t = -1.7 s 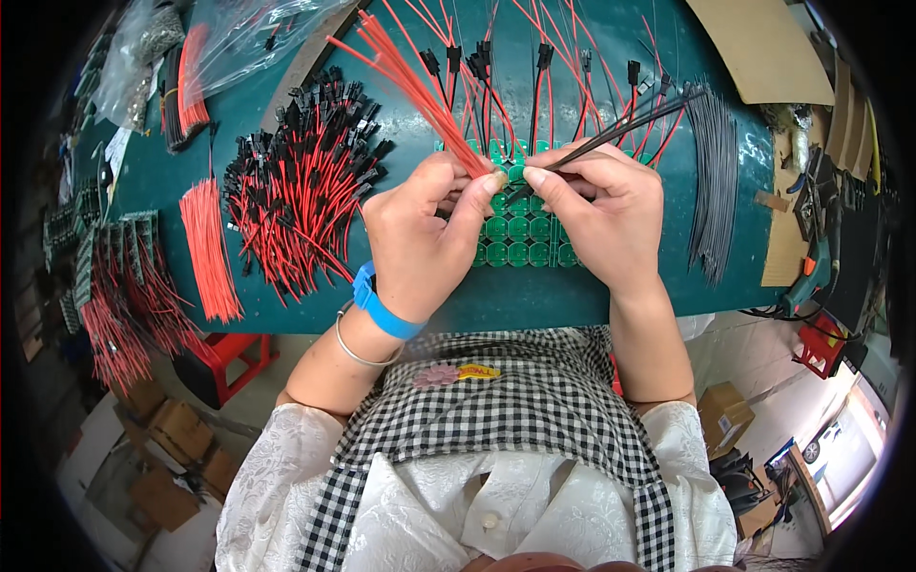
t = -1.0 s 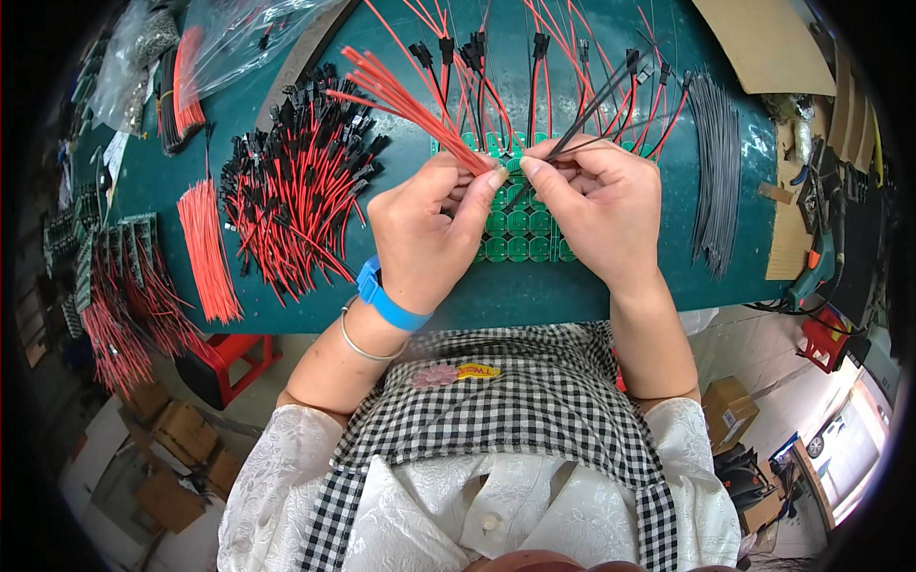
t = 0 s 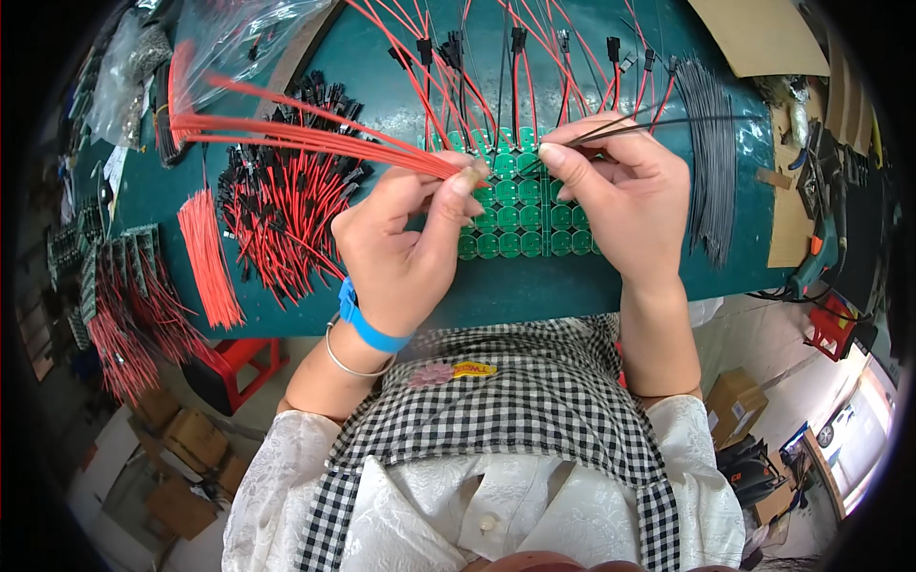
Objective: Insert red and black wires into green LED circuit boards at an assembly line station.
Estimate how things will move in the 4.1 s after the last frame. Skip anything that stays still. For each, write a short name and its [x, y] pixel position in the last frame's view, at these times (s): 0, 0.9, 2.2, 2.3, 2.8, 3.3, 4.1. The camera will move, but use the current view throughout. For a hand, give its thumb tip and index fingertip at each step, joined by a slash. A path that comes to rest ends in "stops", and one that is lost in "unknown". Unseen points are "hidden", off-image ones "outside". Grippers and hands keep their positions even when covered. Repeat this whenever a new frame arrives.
bundle of red wires: [336, 143] [411, 117] [443, 89] [445, 93] [441, 97] [437, 101] [484, 67]
bundle of black wires: [630, 130] [617, 115] [634, 109] [632, 111] [634, 108] [625, 101] [645, 98]
left hand: [470, 179]/[469, 161] [503, 172]/[492, 160] [515, 165]/[505, 159] [514, 167]/[505, 161] [518, 167]/[513, 157] [519, 170]/[512, 158] [518, 163]/[517, 126]
right hand: [542, 150]/[553, 143] [545, 146]/[557, 142] [557, 142]/[571, 140] [554, 142]/[568, 141] [556, 138]/[570, 137] [554, 140]/[566, 140] [585, 137]/[589, 103]

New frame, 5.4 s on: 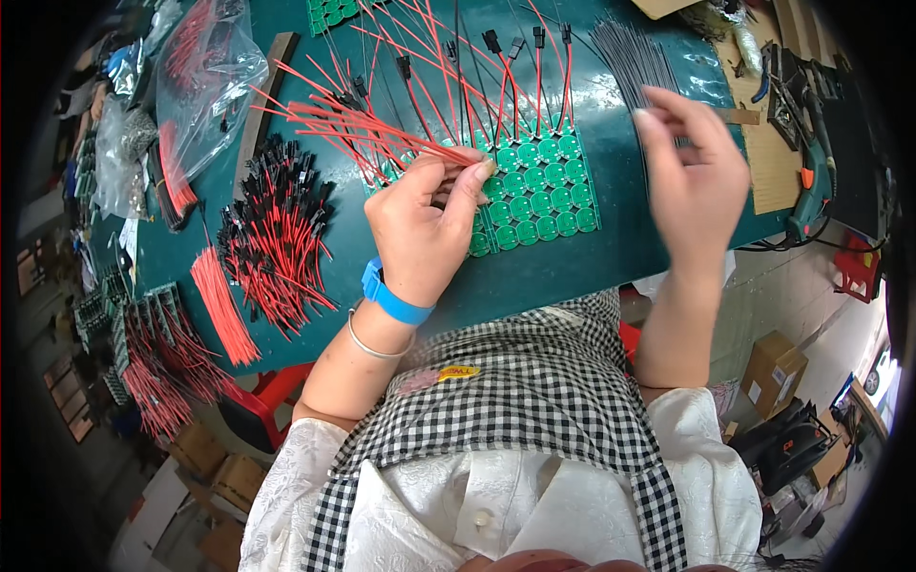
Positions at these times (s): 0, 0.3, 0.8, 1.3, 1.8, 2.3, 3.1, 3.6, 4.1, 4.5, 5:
bundle of red wires: [394, 134] [400, 121] [423, 108] [404, 124] [440, 105] [445, 109] [467, 95] [497, 82] [459, 101] [484, 99] [521, 104]
bundle of black wires: hidden hidden [750, 142] [607, 105] [580, 81] [589, 89] [575, 88] [627, 97] [603, 86] [602, 90] [594, 87]
left hand: [480, 168]/[477, 160] [479, 167]/[476, 159] [482, 172]/[473, 158] [492, 172]/[488, 160] [499, 163]/[495, 151] [502, 164]/[494, 158] [497, 161]/[491, 129] [518, 151]/[513, 145] [520, 153]/[511, 153] stops
right hand: [639, 115]/[649, 92] [675, 150]/[685, 131] [728, 150]/[722, 135] [569, 134]/[574, 131] [532, 139]/[537, 131] [535, 135]/[539, 130] [547, 127]/[551, 89] [558, 125]/[567, 122] [551, 130]/[557, 125] [553, 131]/[559, 126] [546, 135]/[548, 123]

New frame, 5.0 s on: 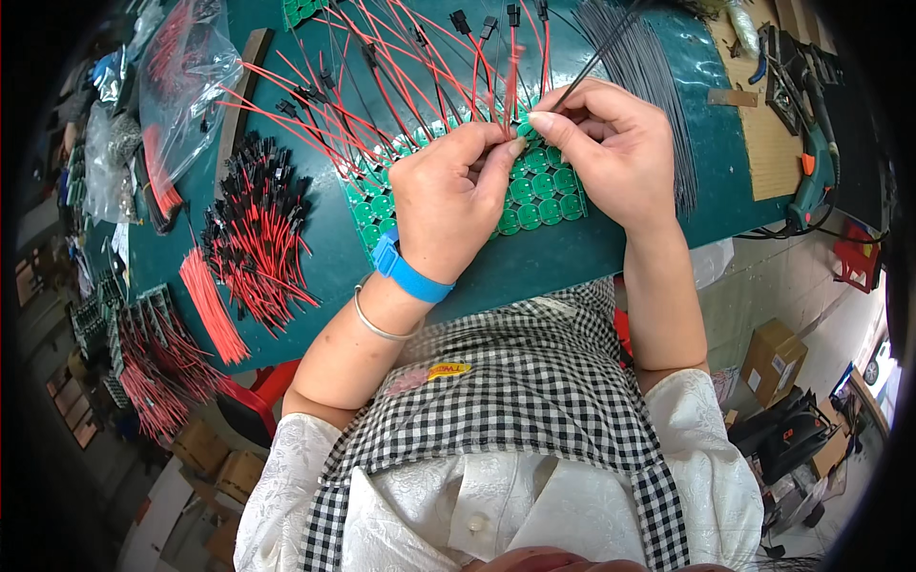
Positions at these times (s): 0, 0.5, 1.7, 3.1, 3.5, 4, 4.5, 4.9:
bundle of red wires: [510, 89] [439, 94] [482, 110] hidden hidden hidden hidden hidden
bundle of black wires: [587, 69] [599, 76] hidden [646, 79] [639, 76] [639, 77] [630, 77] hidden
left hand: [514, 145]/[505, 136] [517, 140]/[514, 129] [533, 135]/[523, 131] [547, 123]/[535, 105] [544, 123]/[536, 108] [546, 123]/[535, 107] [545, 124]/[540, 101] [509, 146]/[505, 82]
right hand: [537, 120]/[539, 108] [569, 101]/[573, 92] [587, 95]/[577, 72] [600, 99]/[601, 98] [595, 95]/[600, 94] [597, 96]/[605, 96] [588, 103]/[595, 99] [549, 128]/[548, 97]

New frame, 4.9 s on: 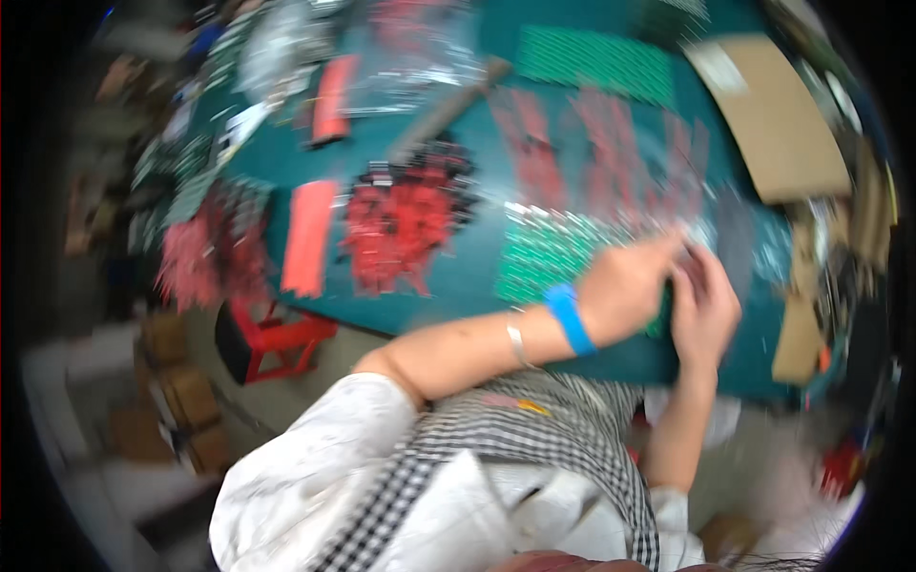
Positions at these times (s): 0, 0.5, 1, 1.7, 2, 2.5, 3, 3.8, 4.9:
red-black wire with connector: hidden hidden hidden hidden hidden [549, 304] [580, 305] [566, 260] [570, 260]
left hand: [658, 268]/[681, 225] [526, 238]/[515, 207] [453, 213]/[445, 203] [506, 249]/[501, 244] [534, 286]/[533, 282] [521, 312]/[520, 309] [522, 318]/[521, 312] [405, 225]/[394, 225] [419, 234]/[434, 236]
right hand: [678, 268]/[687, 246] [688, 260]/[694, 262] [699, 272]/[712, 265] [527, 266]/[527, 239] [607, 257]/[609, 246] [583, 286]/[580, 287] [560, 306]/[557, 301] [542, 253]/[540, 250] [541, 254]/[546, 254]

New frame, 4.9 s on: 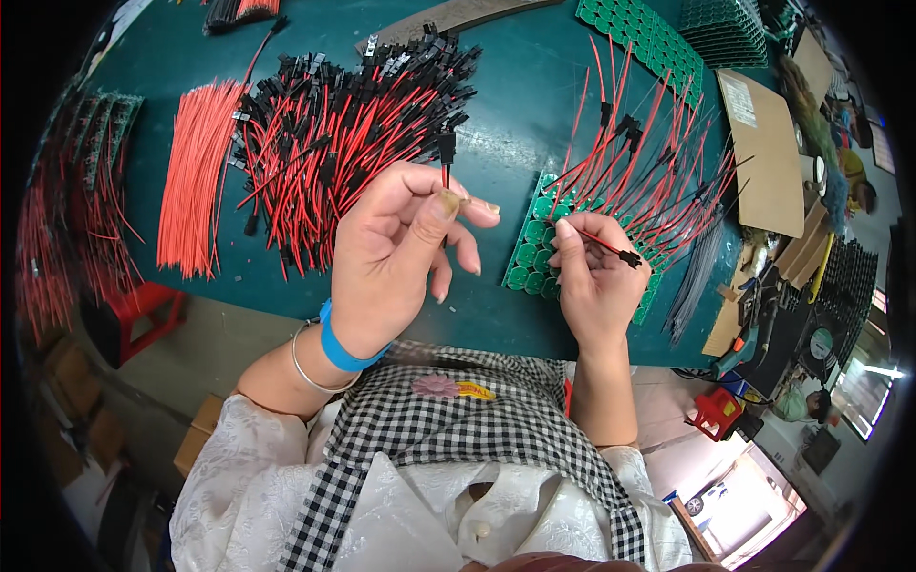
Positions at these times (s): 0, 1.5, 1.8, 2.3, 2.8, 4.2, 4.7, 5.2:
red-black wire with connector: [595, 240] [576, 231] [557, 191] hidden hidden [556, 158] stops
red-black wire with connector: [447, 179] [444, 173] [469, 176] [584, 246] [605, 233] [604, 240] [590, 234] [590, 237]
red-black wire with connector: hidden hidden hidden hidden hidden [371, 197] [463, 247] [463, 247]
left hand: [443, 193]/[455, 192] [445, 191]/[453, 189] [456, 206]/[463, 204] [529, 275]/[532, 269] [404, 186]/[377, 165] [371, 165]/[377, 160] [460, 257]/[463, 251] [459, 257]/[462, 251]
right hand: [560, 224]/[562, 223] [552, 217]/[561, 222] [538, 203]/[555, 209] [575, 243]/[576, 248] [581, 227]/[584, 227] [574, 230]/[574, 237] [562, 224]/[564, 225] [564, 223]/[570, 224]

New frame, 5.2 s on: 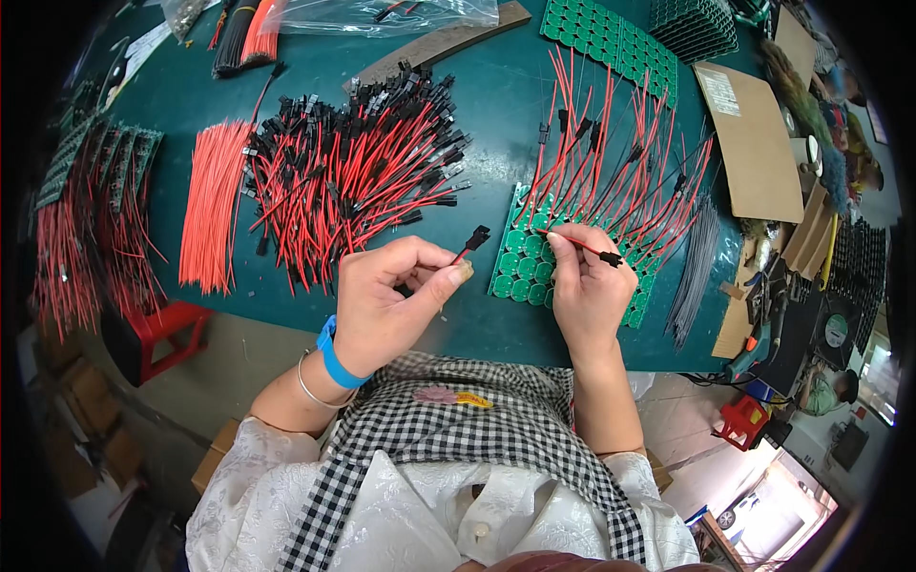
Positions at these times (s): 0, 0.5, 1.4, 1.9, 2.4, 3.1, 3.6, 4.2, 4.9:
red-black wire with connector: [580, 246] [574, 247] [574, 245] [570, 219] [597, 238] [592, 314] [585, 261] [587, 250] [585, 258]
red-black wire with connector: [455, 262] [455, 260] [455, 261] [462, 262] [503, 242] [512, 312] [444, 268] [452, 273] [458, 274]
left hand: [451, 271]/[454, 265] [461, 268]/[458, 267] [464, 268]/[457, 266] [463, 268]/[463, 266] [511, 265]/[522, 244] [521, 319]/[523, 334] [445, 265]/[467, 258] [455, 270]/[467, 278] [463, 274]/[472, 282]
right hand: [553, 234]/[559, 235] [551, 235]/[559, 235] [551, 235]/[557, 233] [545, 222]/[556, 234] [560, 242]/[559, 248] [546, 329]/[548, 324] [559, 254]/[561, 253] [556, 235]/[559, 229] [554, 235]/[560, 230]

